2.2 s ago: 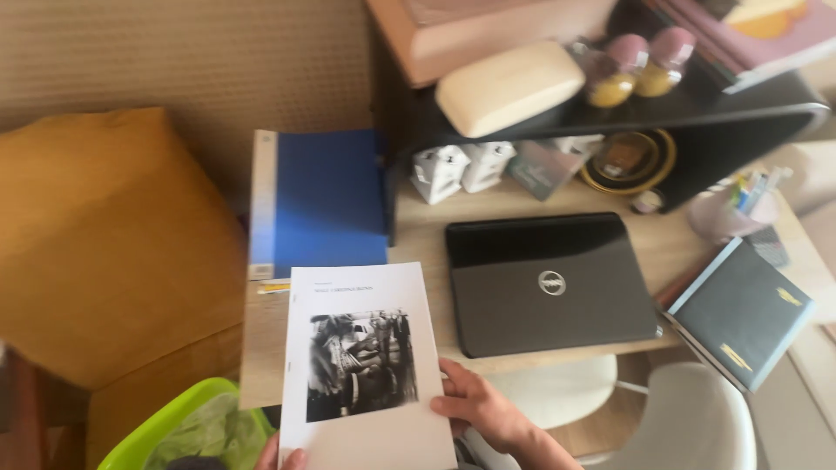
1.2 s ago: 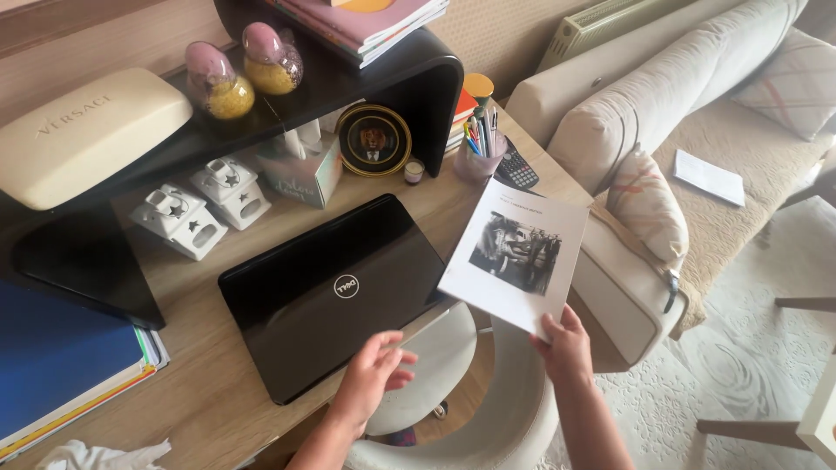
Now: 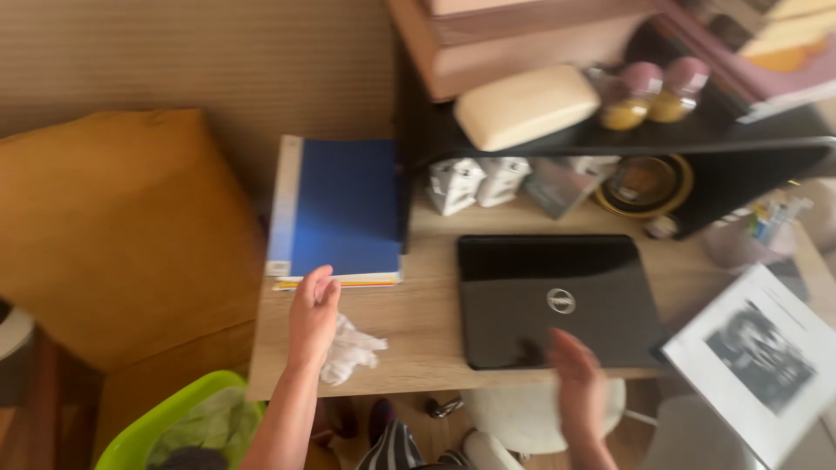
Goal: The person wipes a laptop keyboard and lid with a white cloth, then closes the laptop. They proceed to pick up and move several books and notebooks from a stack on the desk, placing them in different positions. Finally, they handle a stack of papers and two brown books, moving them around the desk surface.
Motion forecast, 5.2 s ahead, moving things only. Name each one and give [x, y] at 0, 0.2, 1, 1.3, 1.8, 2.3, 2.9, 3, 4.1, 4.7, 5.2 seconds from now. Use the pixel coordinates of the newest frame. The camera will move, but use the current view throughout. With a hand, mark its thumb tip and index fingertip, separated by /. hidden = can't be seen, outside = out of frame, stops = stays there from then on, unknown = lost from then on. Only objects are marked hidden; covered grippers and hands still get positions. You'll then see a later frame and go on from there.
blue folder with white spine: [337, 209] [337, 209] [337, 221] [341, 271] [360, 355] [445, 367] [679, 370] [691, 365] [761, 357] stops
blue Informatika book: hidden hidden [342, 219] [342, 219] [342, 219] [342, 219] [342, 219] [342, 219] [342, 219] [347, 211] [339, 247]
left hand: [335, 283]/[331, 270] [299, 267]/[288, 253] [278, 283]/[266, 261] [275, 342]/[251, 326] [298, 429]/[310, 395] [392, 423]/[399, 388] [621, 401]/[619, 386] [612, 404]/[608, 390] [333, 290]/[317, 278] [321, 261]/[297, 248] [293, 291]/[286, 286]
right hand: [560, 366]/[558, 337] [435, 325]/[436, 295] [391, 303]/[394, 280] [402, 311]/[405, 297] [430, 378]/[428, 354] [555, 441]/[546, 417] outside outside/[789, 467] [633, 395]/[631, 364] [393, 296]/[405, 266] [407, 312]/[402, 300]

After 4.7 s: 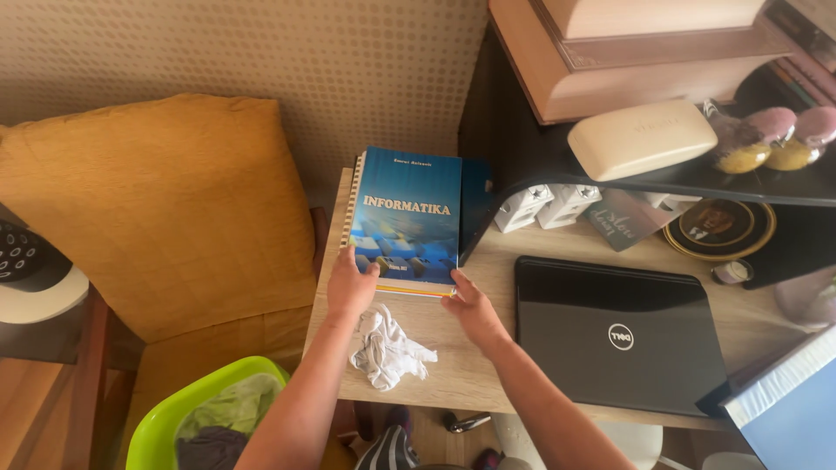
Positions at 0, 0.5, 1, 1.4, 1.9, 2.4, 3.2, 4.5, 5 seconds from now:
blue Informatika book: [405, 217] [401, 252] [413, 350] [515, 395] [782, 440] outside outside stops
white book with handshake cover: hidden [403, 228] [403, 228] [403, 228] [403, 228] [403, 228] [403, 228] [401, 241] [401, 310]
left hand: [377, 263]/[353, 247] [354, 291]/[345, 284] [355, 422]/[357, 395] [441, 454]/[445, 424] [689, 443]/[677, 413] [634, 442]/[632, 435] [559, 398]/[557, 390] [358, 289]/[346, 274] [352, 373]/[349, 354]
right hand: [443, 307]/[456, 278] [461, 326]/[455, 313] [475, 376]/[460, 365] outside/[576, 433] outside outside outside [445, 328]/[453, 302] [457, 347]/[450, 335]

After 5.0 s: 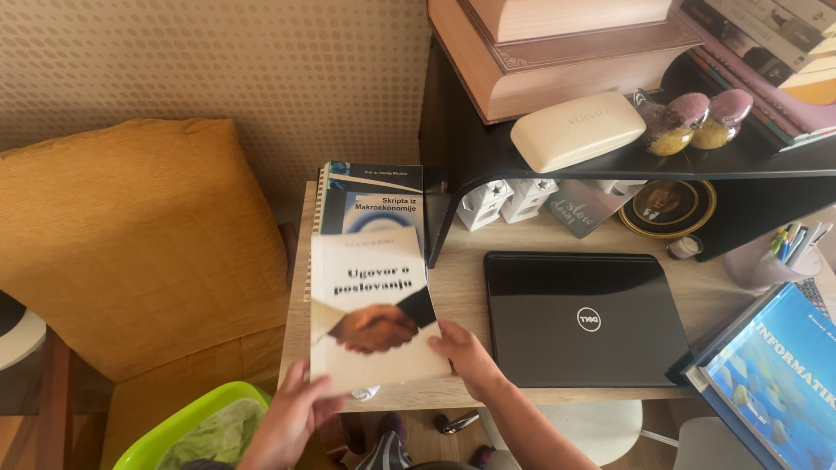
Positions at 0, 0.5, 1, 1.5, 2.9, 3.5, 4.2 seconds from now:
white book with handshake cover: [374, 311] [410, 371] [537, 351] [748, 376] [777, 370] stops
Skripta book with blue ring cover: [372, 209] [372, 209] [372, 209] [372, 209] [372, 209] [372, 209] [335, 235]
left hand: [329, 377]/[326, 359] [353, 459]/[354, 428] [475, 405]/[471, 380] [609, 393]/[605, 379] [433, 333]/[430, 323] [342, 274]/[321, 262] [323, 282]/[309, 276]
right hand: [430, 340]/[423, 329] [486, 399]/[482, 368] [608, 448]/[594, 420] outside/[786, 462] [647, 375]/[646, 358] [412, 313]/[424, 280] [418, 314]/[425, 292]

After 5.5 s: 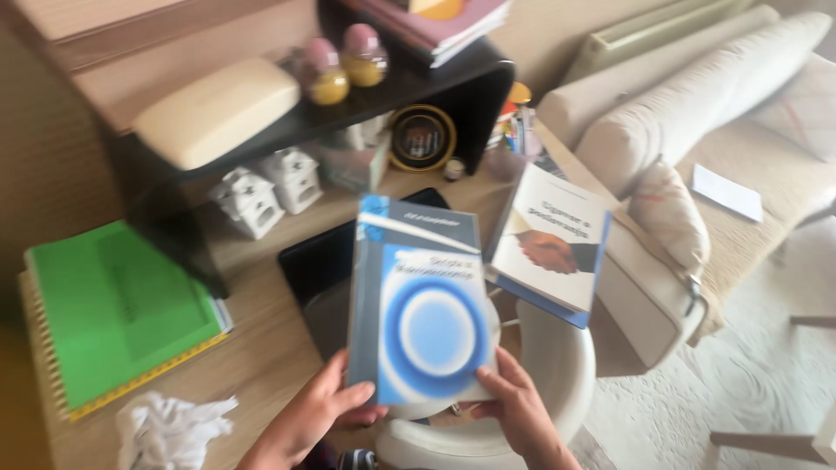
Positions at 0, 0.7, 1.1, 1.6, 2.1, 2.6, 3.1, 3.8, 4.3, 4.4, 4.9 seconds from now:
Skripta book with blue ring cover: [421, 304] [549, 257] [550, 246] [562, 247] stops
crumpled white cloth: [170, 430] [170, 430] [170, 430] [170, 430] [204, 432] [178, 440] [217, 416] outside outside stops
green notebook with yellow binding: [120, 313] [120, 313] [120, 313] [120, 313] [120, 313] [120, 313] [120, 313] [120, 313] [120, 313] [124, 305] [138, 341]
left hand: [371, 386]/[375, 355] [496, 288]/[493, 276] [484, 316]/[483, 305] [265, 378]/[243, 360] [221, 440]/[202, 426] outside/[179, 454] [209, 443]/[165, 397] outside [79, 430]/[63, 422] [99, 413]/[88, 410] [73, 458]/[81, 447]
right hand: [479, 370]/[475, 345] [591, 307]/[594, 294] [597, 295]/[606, 290] [581, 307]/[595, 303] [309, 343]/[300, 330] [197, 386]/[218, 361] [188, 426]/[192, 405] [184, 413]/[193, 393] [222, 340]/[234, 336] [221, 336]/[233, 334] [242, 365]/[243, 364]

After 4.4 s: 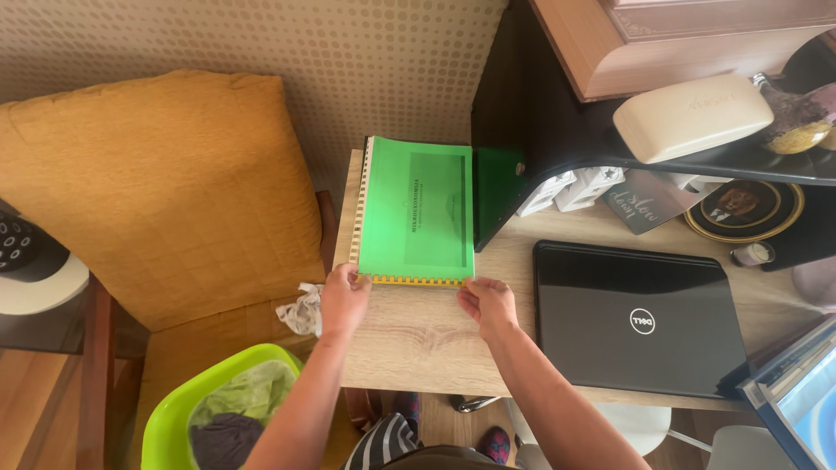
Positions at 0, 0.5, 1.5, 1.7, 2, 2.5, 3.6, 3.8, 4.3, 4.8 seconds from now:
green notebook with yellow binding: [418, 211] [416, 246] [455, 368] [530, 371] [642, 366] [826, 420] outside outside stops
left hand: [368, 280]/[360, 273] [360, 306]/[358, 299] [385, 431]/[382, 400] [466, 423]/[467, 385] [617, 410]/[608, 376] [827, 426]/[795, 398] [641, 373]/[639, 361] [510, 325]/[507, 310] [378, 268]/[350, 254] [377, 244]/[359, 238]
right hand: [470, 279]/[474, 282] [470, 312]/[469, 311] [551, 415]/[538, 387] [632, 443]/[620, 401] outside/[733, 461] outside outside [666, 404]/[670, 380] [461, 323]/[469, 285] [458, 321]/[460, 282]

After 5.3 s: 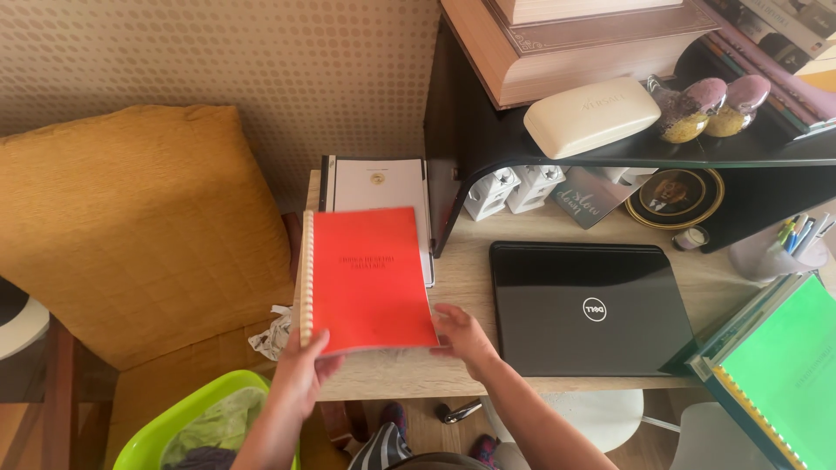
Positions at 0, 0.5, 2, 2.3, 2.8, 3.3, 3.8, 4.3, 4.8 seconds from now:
red notebook with white binding: [367, 279] [400, 354] outside outside outside [789, 370] stops
white document with black spine: [376, 189] [376, 189] [376, 189] [376, 189] [376, 189] [376, 189] [373, 223] [373, 232] [383, 320]
left hand: [328, 331]/[314, 323] [365, 446]/[350, 413] [756, 392]/[748, 370] [746, 373]/[737, 348] [588, 358]/[589, 349] [359, 300]/[344, 285] [333, 269]/[311, 260] [331, 282]/[317, 270] [358, 383]/[355, 376]
right hand: [434, 314]/[435, 307] [467, 369]/[458, 346] outside outside outside/[809, 464] [490, 344]/[488, 315] [419, 318]/[421, 284] [431, 313]/[438, 285] [448, 347]/[451, 341]

